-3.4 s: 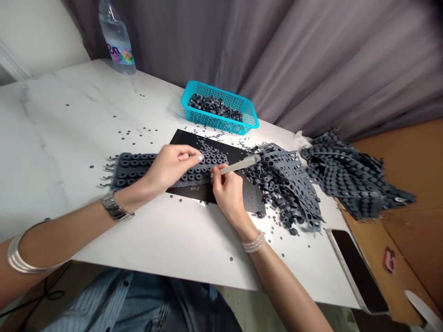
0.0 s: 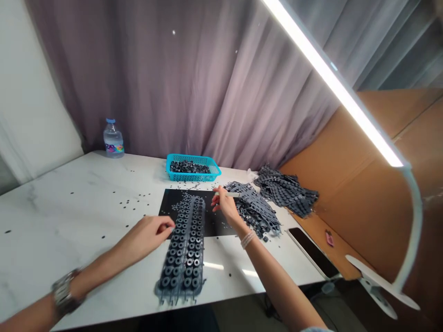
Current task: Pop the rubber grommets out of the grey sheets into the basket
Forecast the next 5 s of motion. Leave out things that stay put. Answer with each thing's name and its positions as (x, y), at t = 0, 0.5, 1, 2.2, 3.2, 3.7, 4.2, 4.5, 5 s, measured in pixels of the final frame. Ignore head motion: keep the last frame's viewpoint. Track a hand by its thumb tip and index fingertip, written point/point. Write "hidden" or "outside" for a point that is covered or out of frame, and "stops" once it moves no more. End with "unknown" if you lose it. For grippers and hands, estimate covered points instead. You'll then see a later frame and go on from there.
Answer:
white craft knife: (229, 194) (227, 207) (227, 205) (223, 207) (222, 206) (227, 205) (233, 210) (230, 213) (230, 214)
left hand: (173, 228)/(175, 231) (200, 217)/(204, 218) (200, 217)/(204, 219) stops
right hand: (219, 185)/(213, 189) (212, 199)/(208, 201) (210, 206)/(211, 217) (209, 206)/(211, 216) (209, 206)/(209, 216) (211, 204)/(211, 214) (213, 211)/(208, 213) (210, 217)/(206, 218) (209, 218)/(206, 220)

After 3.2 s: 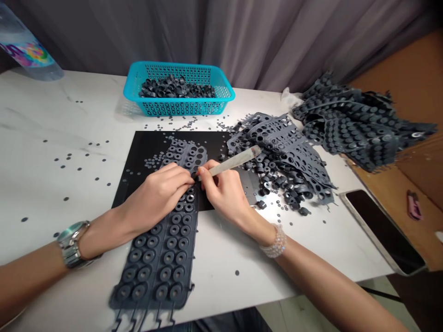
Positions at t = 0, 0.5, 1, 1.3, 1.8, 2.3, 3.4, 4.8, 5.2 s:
white craft knife: (229, 164) (238, 163) (250, 174) (243, 181) (243, 184) (237, 187) (265, 154) (225, 203) (235, 192)
small black rubber grommet: hidden hidden hidden hidden hidden (196, 181) (192, 138) (204, 165) (213, 163)
left hand: (190, 181)/(195, 186) (195, 175)/(198, 181) (188, 176)/(199, 180) (190, 175)/(199, 181) (191, 176)/(195, 182) (189, 175)/(195, 182) (184, 143)/(191, 137) (201, 167)/(215, 126) (210, 160)/(224, 163)
right hand: (201, 166)/(202, 182) (205, 163)/(206, 180) (208, 177)/(201, 177) (203, 186)/(196, 186) (201, 188)/(196, 190) (198, 187)/(193, 191) (222, 150)/(218, 153) (196, 186)/(195, 168) (216, 170)/(210, 164)

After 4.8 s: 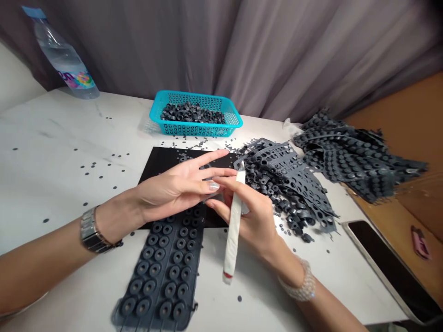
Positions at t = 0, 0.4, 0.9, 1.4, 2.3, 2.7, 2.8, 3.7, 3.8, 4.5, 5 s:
white craft knife: (235, 221) (244, 212) (374, 213) (417, 230) (372, 319) (376, 326) (379, 329) outside outside outside hidden
pink-handled thread snips: (420, 243) (420, 243) hidden hidden (294, 248) (290, 251) (292, 251) (294, 252) (293, 253) (294, 255) (305, 264)
small black rubber grommet: (217, 184) (226, 183) (225, 186) (224, 188) (247, 227) (248, 225) (248, 226) (248, 228) (248, 228) (250, 228) (252, 231)
left hand: (216, 187)/(229, 151) (224, 181)/(235, 184) unknown
right hand: (209, 203)/(210, 186) (227, 190)/(223, 184) (364, 182)/(371, 203) (419, 220)/(428, 220) (292, 260)/(345, 303) (293, 256)/(341, 303) (294, 257)/(344, 306) (295, 255)/(350, 319) (295, 253)/(349, 317) (297, 253)/(344, 317) (308, 266)/(355, 325)

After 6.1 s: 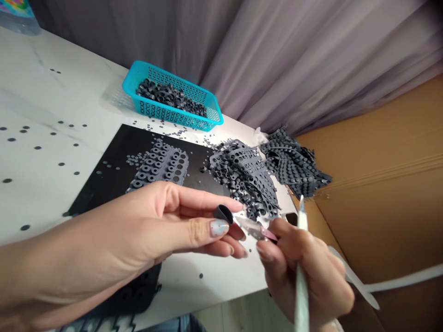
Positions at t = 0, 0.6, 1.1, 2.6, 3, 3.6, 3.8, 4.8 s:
long grey rubber grommet sheet: (136, 224) (136, 224) (136, 224) (136, 224) (138, 214) (145, 202) stops
white craft knife: (302, 281) (294, 281) (292, 282) (329, 225) (306, 211) (208, 168) (207, 169) (200, 173)
pink-handled thread snips: (262, 231) (256, 236) (256, 236) hidden (316, 230) stops
left hand: (229, 220)/(237, 204) (227, 229)/(235, 206) (225, 228)/(237, 206) (175, 142)/(180, 138) (162, 165)/(168, 149) (168, 179)/(170, 181) (167, 179)/(167, 184) (164, 177)/(167, 183)
right hand: (261, 231)/(280, 272) (253, 237)/(276, 281) (251, 236)/(271, 274) (326, 220)/(328, 225) (284, 182)/(275, 168) (185, 167)/(179, 179) (183, 168)/(178, 182) (177, 172)/(174, 184)

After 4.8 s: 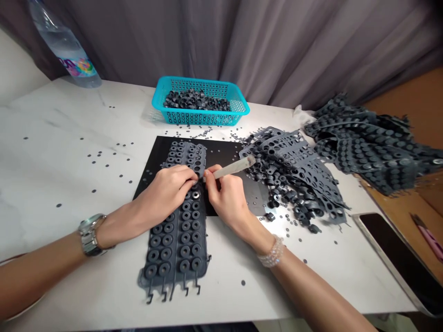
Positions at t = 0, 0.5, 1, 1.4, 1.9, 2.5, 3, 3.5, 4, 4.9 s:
white craft knife: (229, 170) (233, 168) (230, 167) (253, 161) (312, 156) (238, 169) (237, 172) (231, 173) (270, 163) (336, 150)
small black rubber grommet: hidden hidden (186, 170) (182, 168) (236, 167) hidden hidden hidden hidden hidden
small black rubber grommet: hidden hidden hidden hidden hidden hidden hidden (193, 173) (194, 170) (198, 166)
left hand: (195, 178)/(198, 184) (196, 179)/(198, 185) (182, 166)/(185, 167) (179, 167)/(182, 166) (233, 166)/(235, 150) (200, 188)/(206, 187) (199, 187)/(203, 188) (190, 172)/(194, 173) (190, 170)/(190, 169) (199, 164)/(198, 171)
right hand: (206, 171)/(205, 184) (207, 169)/(207, 187) (205, 170)/(204, 184) (227, 156)/(218, 169) (278, 139)/(264, 144) (213, 173)/(212, 191) (212, 176)/(212, 194) (209, 178)/(207, 191) (235, 160)/(226, 173) (290, 136)/(272, 147)

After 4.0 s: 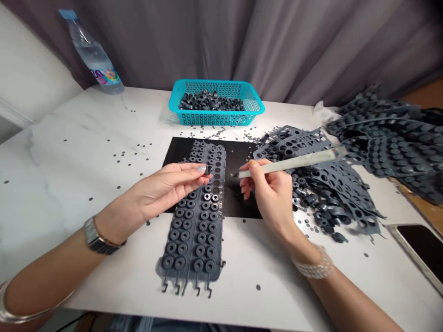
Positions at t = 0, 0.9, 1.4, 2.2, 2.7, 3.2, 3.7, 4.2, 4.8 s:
long grey rubber grommet sheet: (199, 202) (199, 202) (199, 202) (189, 203) (193, 166) (180, 168) (188, 165) stops
white craft knife: (289, 163) (369, 149) outside (212, 157) (244, 168) (245, 160) (226, 158) (226, 158) (225, 154)
left hand: (204, 170)/(204, 168) (214, 164)/(212, 171) (314, 176)/(313, 148) (156, 234)/(163, 230) (149, 154)/(153, 141) (189, 178)/(199, 173) (190, 178)/(196, 179) (191, 176)/(194, 178) (170, 152)/(173, 152)
right hand: (250, 160)/(241, 173) (313, 134)/(292, 147) outside/(433, 139) (223, 150)/(217, 145) (257, 155)/(255, 153) (208, 151)/(207, 153) (200, 164)/(199, 178) stops

